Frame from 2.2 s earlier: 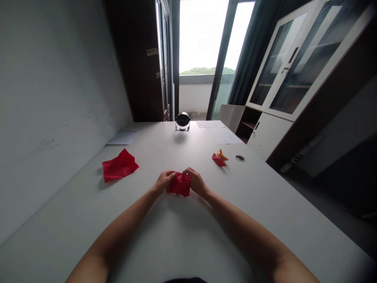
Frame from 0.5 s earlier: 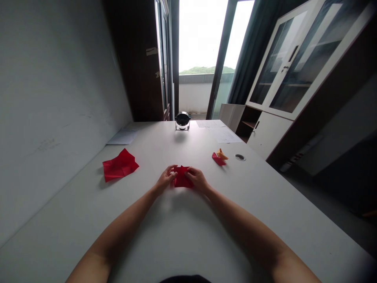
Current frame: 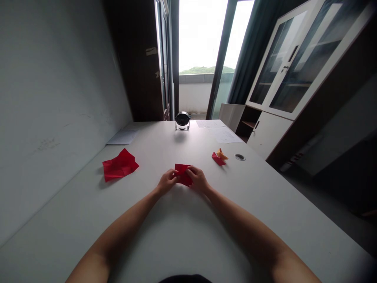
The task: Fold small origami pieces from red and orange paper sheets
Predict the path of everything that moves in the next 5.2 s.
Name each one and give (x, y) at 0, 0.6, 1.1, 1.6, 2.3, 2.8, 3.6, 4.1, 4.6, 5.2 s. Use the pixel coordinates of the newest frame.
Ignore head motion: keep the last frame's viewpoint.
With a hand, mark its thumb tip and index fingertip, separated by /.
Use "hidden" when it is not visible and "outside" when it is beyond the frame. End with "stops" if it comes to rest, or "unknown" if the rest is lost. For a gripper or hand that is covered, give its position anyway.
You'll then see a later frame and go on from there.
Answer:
red origami paper: (183, 175) (178, 175) (182, 178) (180, 187) (183, 180) (180, 170) (183, 170) (183, 174) stops
left hand: (180, 176)/(180, 174) (174, 171)/(175, 172) (177, 173)/(177, 165) (179, 176)/(180, 178) (177, 173)/(178, 175) (172, 169)/(174, 171) (178, 174)/(179, 173) (180, 176)/(180, 175) (178, 174)/(179, 175) (178, 173)/(179, 175)
right hand: (187, 170)/(185, 171) (184, 176)/(183, 173) (186, 172)/(186, 170) (182, 178)/(182, 178) (186, 172)/(185, 173) (188, 169)/(189, 164) (188, 168)/(189, 168) (185, 173)/(183, 174) stops

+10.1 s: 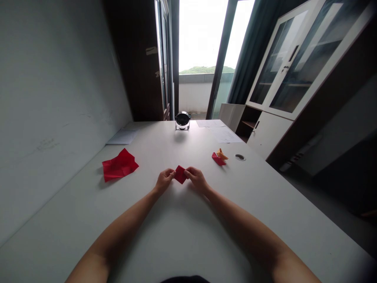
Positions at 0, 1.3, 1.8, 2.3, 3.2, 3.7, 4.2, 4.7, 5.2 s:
red origami paper: (180, 175) (180, 177) (179, 177) (180, 178) (180, 177) (181, 199) (181, 199) (182, 202) (183, 202)
left hand: (176, 172)/(177, 174) (175, 171)/(175, 173) (176, 172)/(177, 174) (179, 175)/(179, 177) (178, 175)/(180, 176) (176, 178)/(177, 177) (177, 179)/(177, 181) (182, 192)/(184, 193) (183, 201)/(184, 198)
right hand: (185, 171)/(185, 174) (184, 173)/(182, 171) (183, 174)/(182, 175) (183, 174)/(182, 176) (183, 175)/(179, 174) (179, 181)/(176, 178) (195, 169)/(191, 168) stops

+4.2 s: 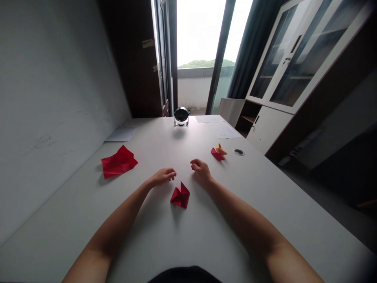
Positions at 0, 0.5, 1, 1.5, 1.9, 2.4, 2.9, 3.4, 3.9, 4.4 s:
red origami paper: (180, 197) (182, 197) (182, 197) (175, 169) (176, 170) (177, 170) (176, 169) (179, 169) (179, 170) (175, 170)
left hand: (176, 175)/(177, 177) (182, 188)/(183, 188) (183, 196)/(183, 193) (174, 167)/(175, 168) (176, 168)/(177, 169) (177, 170)/(175, 167) (176, 168)/(175, 163) (173, 166)/(176, 170) stops
right hand: (194, 165)/(191, 164) (193, 166)/(189, 164) (193, 166)/(189, 164) (188, 167)/(186, 165) (182, 169)/(181, 167) (180, 170)/(179, 170) (182, 169)/(178, 167) (182, 171)/(179, 172) (183, 170)/(181, 170) (178, 174)/(177, 171)

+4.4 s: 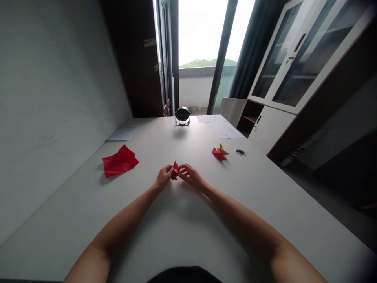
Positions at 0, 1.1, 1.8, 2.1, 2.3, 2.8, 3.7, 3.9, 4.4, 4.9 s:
left hand: (176, 167)/(177, 172) (177, 171)/(179, 171) (178, 171)/(180, 171) (178, 171)/(180, 171) (178, 170)/(179, 169) (180, 165)/(179, 162) (177, 163)/(177, 161) (178, 165)/(178, 164) (177, 164)/(177, 165) (178, 167)/(177, 168)

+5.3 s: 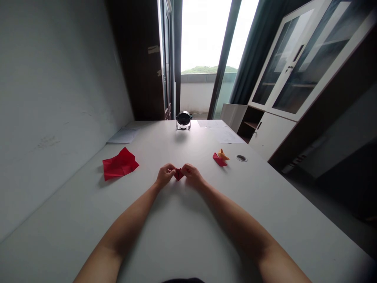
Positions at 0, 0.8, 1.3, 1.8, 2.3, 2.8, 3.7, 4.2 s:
red origami paper: (178, 174) (174, 168) (176, 169) (178, 171) (179, 171) (179, 172) (180, 169) (176, 166)
left hand: (175, 171)/(176, 171) (167, 163)/(166, 164) (172, 165)/(171, 165) (178, 171)/(178, 171) (178, 172)/(178, 173) (179, 172)/(179, 174) (176, 169)/(177, 170) (173, 166)/(174, 167)

